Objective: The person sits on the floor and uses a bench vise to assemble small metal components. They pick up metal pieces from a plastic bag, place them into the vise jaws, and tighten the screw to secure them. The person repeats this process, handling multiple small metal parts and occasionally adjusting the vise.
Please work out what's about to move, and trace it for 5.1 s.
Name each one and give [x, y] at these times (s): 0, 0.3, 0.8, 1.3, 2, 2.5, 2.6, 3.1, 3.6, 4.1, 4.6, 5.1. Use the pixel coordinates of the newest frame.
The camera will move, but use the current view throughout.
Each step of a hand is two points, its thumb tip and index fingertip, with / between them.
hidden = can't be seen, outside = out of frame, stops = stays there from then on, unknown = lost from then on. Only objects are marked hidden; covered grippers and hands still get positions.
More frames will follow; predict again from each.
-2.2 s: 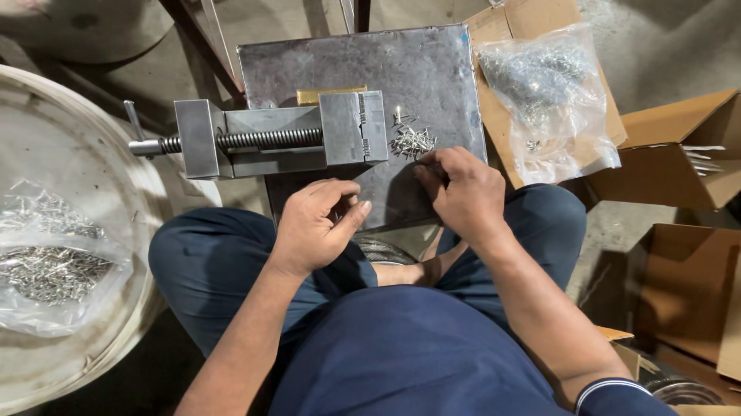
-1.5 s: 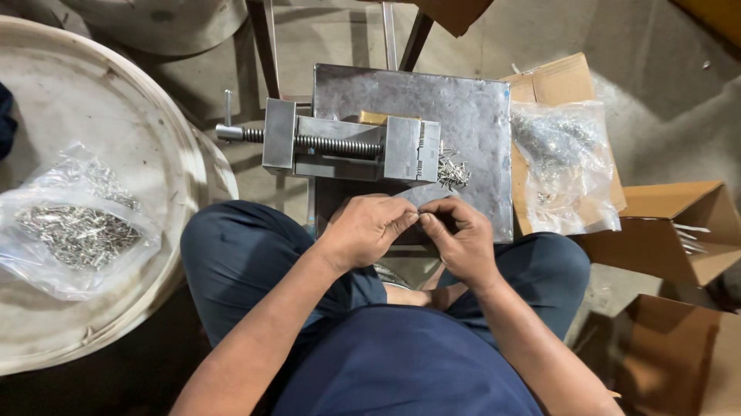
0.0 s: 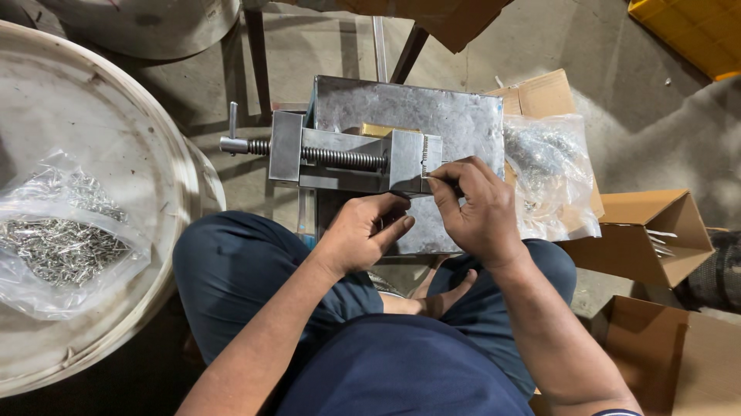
small pile of metal pins: [457, 185] [457, 185] [457, 185] [459, 182] [457, 178] [462, 165] stops
small metal pin: hidden hidden hidden hidden [475, 180] [467, 193] [468, 194] [460, 204] [449, 214] [436, 211] [432, 216] [430, 213]
left hand: [412, 221]/[409, 208] [410, 220]/[407, 210] [407, 222]/[403, 208] [411, 229]/[405, 214] [419, 233]/[416, 217] [430, 231]/[424, 215] [435, 229]/[429, 212] [452, 215]/[453, 204] [445, 219]/[438, 216] [437, 219]/[429, 215] [428, 217]/[422, 215] [422, 217]/[418, 219]
right hand: [434, 181]/[439, 176] [431, 184]/[432, 176] [471, 200]/[472, 193] [443, 189]/[459, 158] [468, 181]/[469, 174] [472, 198]/[468, 193] [473, 198]/[469, 193] [469, 204]/[462, 206] [456, 217]/[453, 211] [443, 213]/[446, 210] [437, 219]/[439, 212] [442, 216]/[443, 207]

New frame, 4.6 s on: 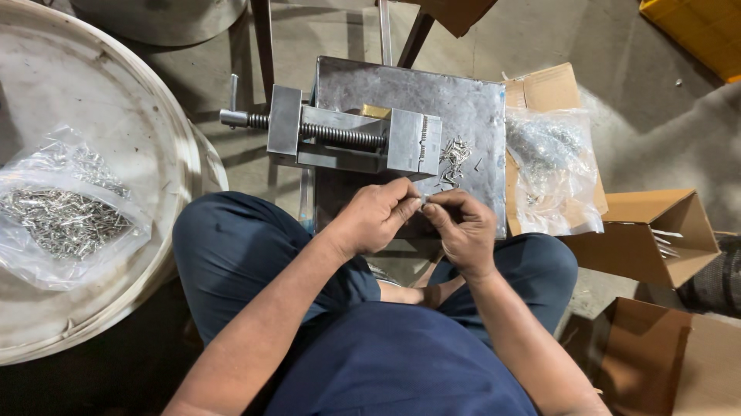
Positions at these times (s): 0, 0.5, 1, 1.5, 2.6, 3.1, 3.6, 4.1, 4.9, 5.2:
small metal pin: [423, 202] [420, 198] [426, 160] [423, 157] [423, 162] hidden hidden hidden hidden hidden
small metal pin: hidden hidden hidden hidden hidden hidden [442, 193] [435, 189] [435, 187] [422, 160]
right hand: [428, 206]/[430, 200] [432, 202]/[433, 193] [440, 166]/[443, 161] [432, 158]/[434, 154] [432, 166]/[435, 158] [443, 170]/[443, 159] [452, 205]/[454, 197] [430, 193]/[444, 193] [435, 188]/[440, 184] [432, 162]/[435, 156]

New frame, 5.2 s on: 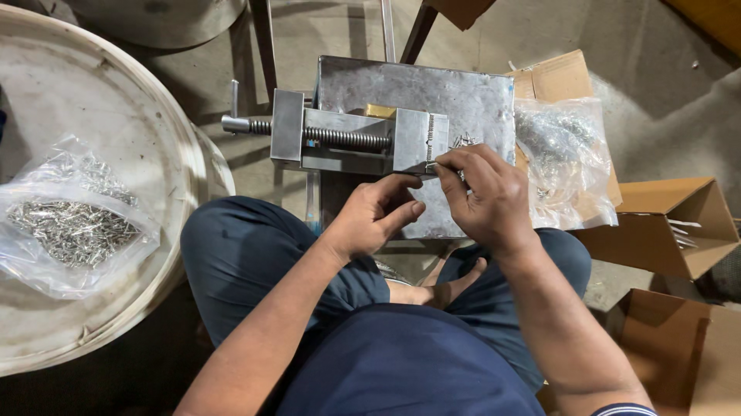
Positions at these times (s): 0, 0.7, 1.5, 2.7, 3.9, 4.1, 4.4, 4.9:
small metal pin: hidden [451, 191] [454, 198] [433, 211] [432, 161] hidden hidden hidden
left hand: [420, 208]/[421, 192] [419, 216]/[418, 204] [428, 221]/[427, 201] [430, 216]/[421, 214] [425, 207]/[424, 195] [423, 206]/[422, 192] [419, 212]/[417, 197] [421, 221]/[425, 197]
right hand: [442, 167]/[445, 161] [483, 199]/[483, 190] [460, 207]/[464, 199] [439, 211]/[433, 217] [440, 161]/[442, 155] [458, 161]/[459, 150] [492, 182]/[493, 176] [469, 195]/[473, 187]

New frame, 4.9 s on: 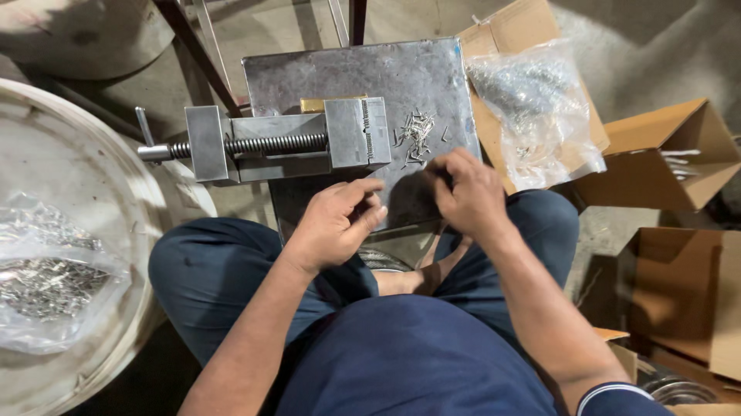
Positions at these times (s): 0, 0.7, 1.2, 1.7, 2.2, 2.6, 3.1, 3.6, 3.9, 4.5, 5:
small metal pin: [426, 169] [389, 200] [377, 156] [377, 155] hidden hidden hidden hidden hidden hidden hidden
small metal pin: hidden hidden hidden hidden [442, 134] [441, 137] [434, 168] [383, 186] [377, 160] [373, 159] [380, 155]
left hand: [382, 213]/[382, 187] [386, 209]/[388, 207] [385, 204]/[387, 176] [385, 205]/[386, 169] [374, 209]/[377, 187] [375, 210]/[373, 190] [383, 206]/[380, 177] [379, 192]/[380, 194] [384, 197]/[378, 196] [379, 197]/[385, 169] [376, 201]/[378, 173]
right hand: [432, 174]/[434, 165] [397, 200]/[397, 195] [386, 158]/[388, 152] [379, 156]/[381, 144] [456, 133]/[459, 130] [447, 144]/[445, 134] [438, 171]/[437, 169] [392, 188]/[396, 183] [385, 161]/[388, 156] [379, 158]/[385, 155] [384, 158]/[404, 141]

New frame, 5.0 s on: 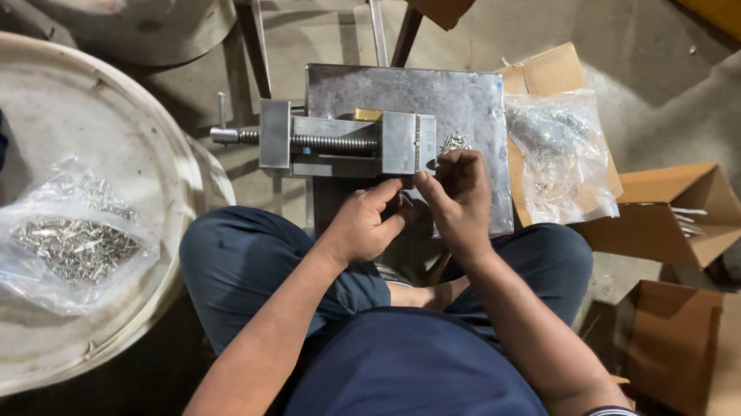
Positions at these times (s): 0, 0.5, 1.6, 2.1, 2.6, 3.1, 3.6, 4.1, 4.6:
small metal pin: hidden hidden [420, 208] [423, 199] [421, 173] [420, 170] [420, 170] [422, 166] [445, 191]
left hand: [410, 214]/[414, 189] [410, 220]/[409, 203] [414, 217]/[415, 213] [416, 212]/[416, 205] [418, 213]/[421, 186] [416, 212]/[419, 185] [416, 213]/[416, 184] [414, 213]/[416, 183] [400, 214]/[400, 190]
right hand: [422, 175]/[443, 162] [473, 189]/[477, 185] [428, 213]/[429, 208] [429, 199]/[432, 194] [430, 173]/[434, 170] [428, 173]/[434, 168] [430, 170]/[436, 166] [431, 168]/[435, 165] [453, 192]/[455, 188]

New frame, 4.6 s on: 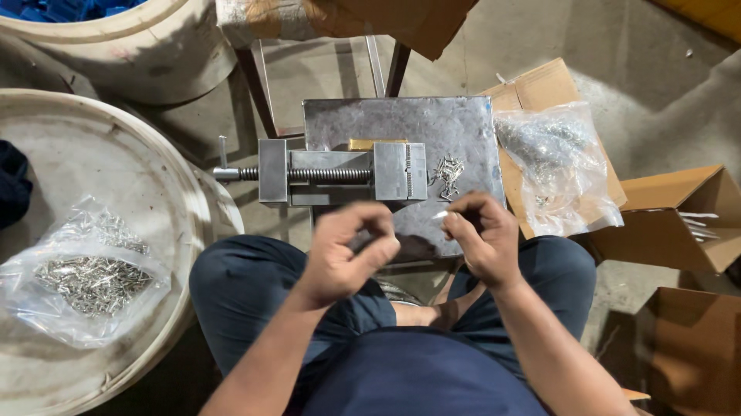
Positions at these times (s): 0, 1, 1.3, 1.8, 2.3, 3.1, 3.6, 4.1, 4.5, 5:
small metal pin: [441, 215] [415, 167] [415, 165] [414, 162] [412, 160] hidden hidden hidden hidden hidden
left hand: [396, 242]/[395, 219] [372, 76]/[386, 58] [370, 76]/[388, 60] [387, 83]/[408, 71] [391, 88]/[407, 73] [408, 123]/[402, 84] [413, 125]/[400, 78] [164, 197]/[174, 188] [166, 155]/[190, 157] [192, 167]/[218, 156]
right hand: [449, 216]/[451, 212] [431, 168]/[432, 162] [432, 170]/[432, 162] [426, 169]/[426, 162] [423, 168]/[421, 160] [465, 214]/[463, 203] [457, 208]/[459, 202] stops

